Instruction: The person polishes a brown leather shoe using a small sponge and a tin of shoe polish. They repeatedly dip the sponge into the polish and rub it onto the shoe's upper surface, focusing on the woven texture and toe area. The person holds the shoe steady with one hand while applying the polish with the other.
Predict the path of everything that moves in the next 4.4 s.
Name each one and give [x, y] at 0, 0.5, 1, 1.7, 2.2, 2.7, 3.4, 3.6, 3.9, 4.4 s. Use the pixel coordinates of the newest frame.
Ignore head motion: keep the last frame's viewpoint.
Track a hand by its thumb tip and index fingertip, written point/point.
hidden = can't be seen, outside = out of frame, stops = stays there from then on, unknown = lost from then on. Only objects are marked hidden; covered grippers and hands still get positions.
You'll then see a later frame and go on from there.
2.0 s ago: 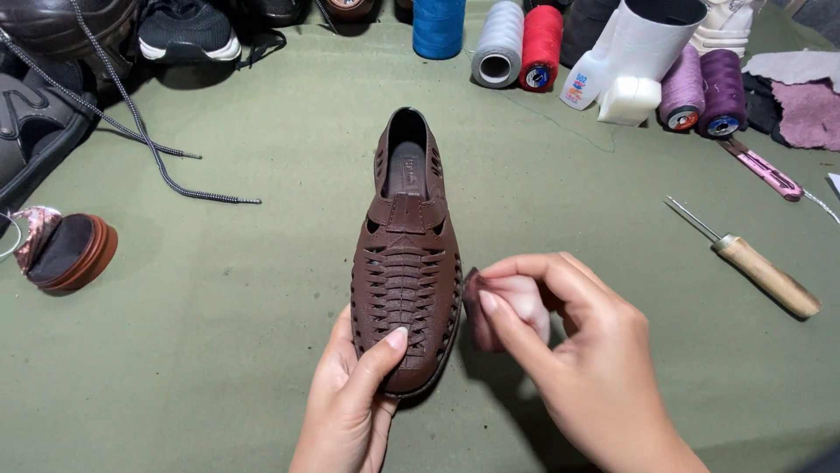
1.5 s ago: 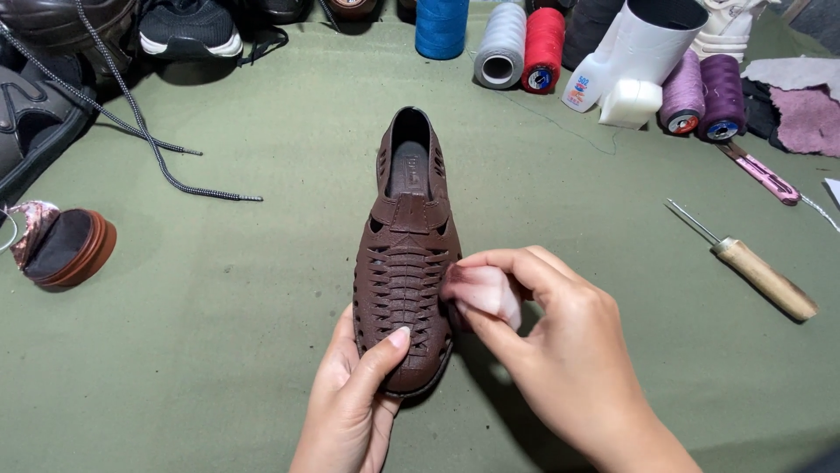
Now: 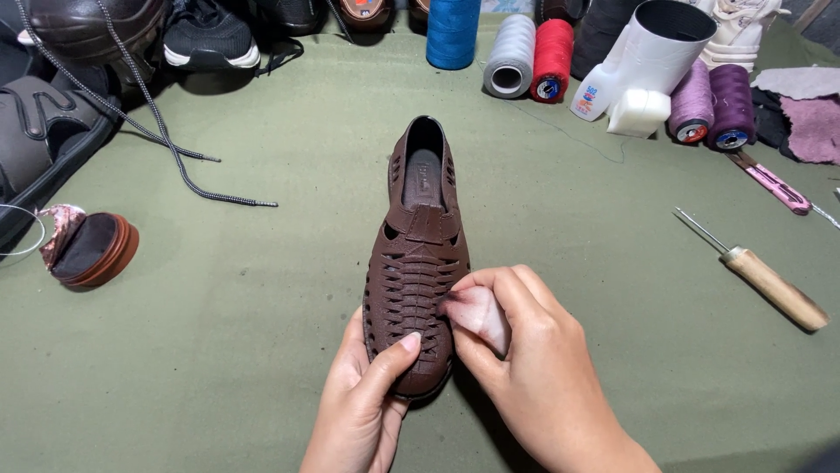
small polish-stained sponge: [478, 315] [477, 317] [479, 317] [482, 318] [518, 292] [491, 281] [479, 288] [454, 341] [460, 338] [460, 268]
left hand: [413, 338]/[404, 292] [412, 337]/[405, 293] [411, 338]/[405, 293] [413, 338]/[405, 292] [411, 337]/[405, 291] [410, 333]/[409, 292] [373, 317]/[400, 287] [371, 317]/[400, 292] [373, 316]/[401, 287] [384, 320]/[403, 287]
right hand: [455, 325]/[458, 298] [455, 326]/[460, 301] [454, 328]/[461, 303] [459, 328]/[465, 306] [501, 304]/[497, 283] [474, 292]/[468, 273] [464, 299]/[455, 278] [447, 347]/[433, 323] [450, 337]/[436, 320] [440, 275]/[443, 260]

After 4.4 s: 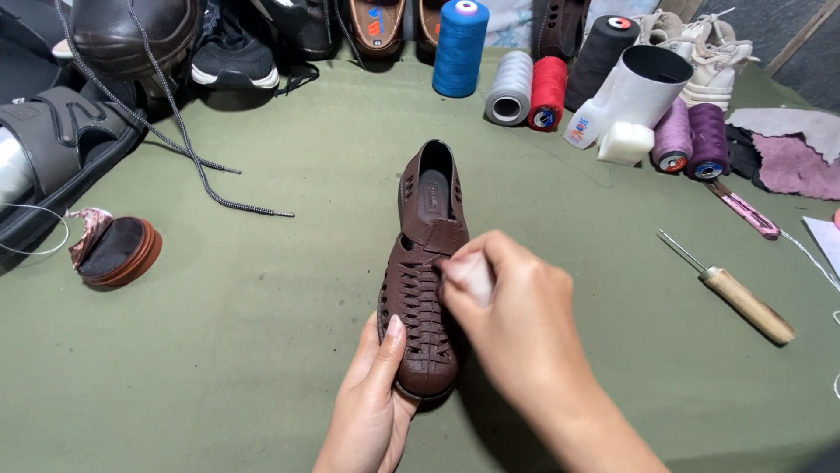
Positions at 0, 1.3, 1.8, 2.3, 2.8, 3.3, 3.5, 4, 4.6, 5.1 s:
brown woven leather shoe: [425, 269] [432, 269] [424, 269] [432, 263] [448, 271] [440, 273] [437, 272] [443, 274] [443, 271] [445, 266]
small polish-stained sponge: [467, 276] [446, 322] [466, 266] [413, 327] [435, 426] [504, 273] [480, 297] [461, 380] [480, 359] [513, 306]
left hand: [395, 323]/[411, 294] [388, 323]/[413, 295] [387, 321]/[413, 290] [375, 323]/[411, 292] [390, 329]/[412, 293] [391, 326]/[415, 301] [389, 328]/[409, 305] [386, 327]/[414, 299] [396, 327]/[415, 303] [413, 332]/[423, 301]
right hand: [449, 282]/[453, 269] [430, 326]/[443, 327] [441, 281]/[448, 273] [417, 335]/[435, 328] [422, 411]/[436, 406] [473, 280]/[480, 280] [455, 303]/[461, 297] [435, 381]/[451, 372] [455, 367]/[464, 355] [510, 319]/[501, 284]

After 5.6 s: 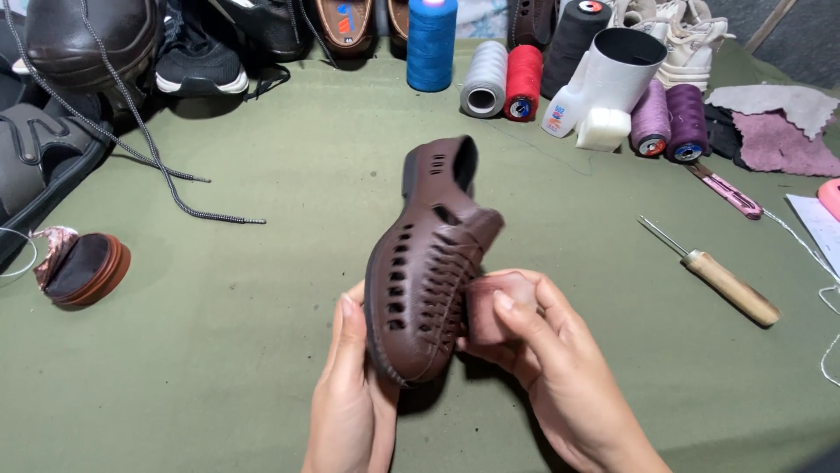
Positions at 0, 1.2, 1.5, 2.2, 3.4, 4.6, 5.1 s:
brown woven leather shoe: [428, 258] [442, 262] [431, 264] [436, 261] [453, 264] [416, 248] [422, 253]
small polish-stained sponge: [497, 306] [493, 314] [492, 273] [478, 260] [491, 296] [455, 354] [456, 382]
left hand: [349, 300]/[393, 271] [411, 332]/[392, 269] [398, 334]/[384, 268] [409, 335]/[397, 270] [421, 338]/[437, 273] [372, 307]/[419, 272] [368, 314]/[453, 292]
right hand: [498, 301]/[478, 287] [468, 319]/[477, 295] [464, 282]/[472, 267] [461, 270]/[463, 263] [500, 321]/[467, 283] [514, 348]/[468, 315] [446, 393]/[460, 340]

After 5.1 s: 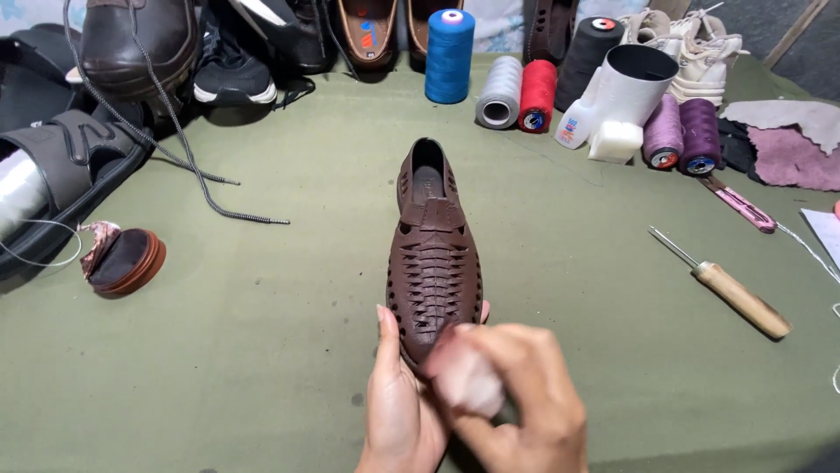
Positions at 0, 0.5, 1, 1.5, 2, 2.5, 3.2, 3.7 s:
brown woven leather shoe: [433, 254] [444, 254] [443, 241] [421, 240] stops
small polish-stained sponge: [462, 373] [473, 370] [517, 317] [517, 308] [518, 312] [515, 305] [445, 360] [451, 373]
round shoe polish tin: [123, 260] [123, 260] [123, 260] [123, 260] [123, 262] [362, 316] [393, 344] [412, 356]
left hand: [381, 310]/[462, 292] [402, 311]/[448, 286] [443, 296]/[439, 264] [175, 274]/[137, 244] [171, 262]/[58, 236] [401, 344]/[332, 289] [431, 369]/[354, 310] [451, 387]/[362, 322]
right hand: [453, 383]/[467, 334] [456, 368]/[466, 333] [501, 325]/[524, 286] [511, 318]/[530, 280] [509, 320]/[527, 286] [504, 331]/[533, 279] [422, 382]/[468, 343] [441, 379]/[462, 366]

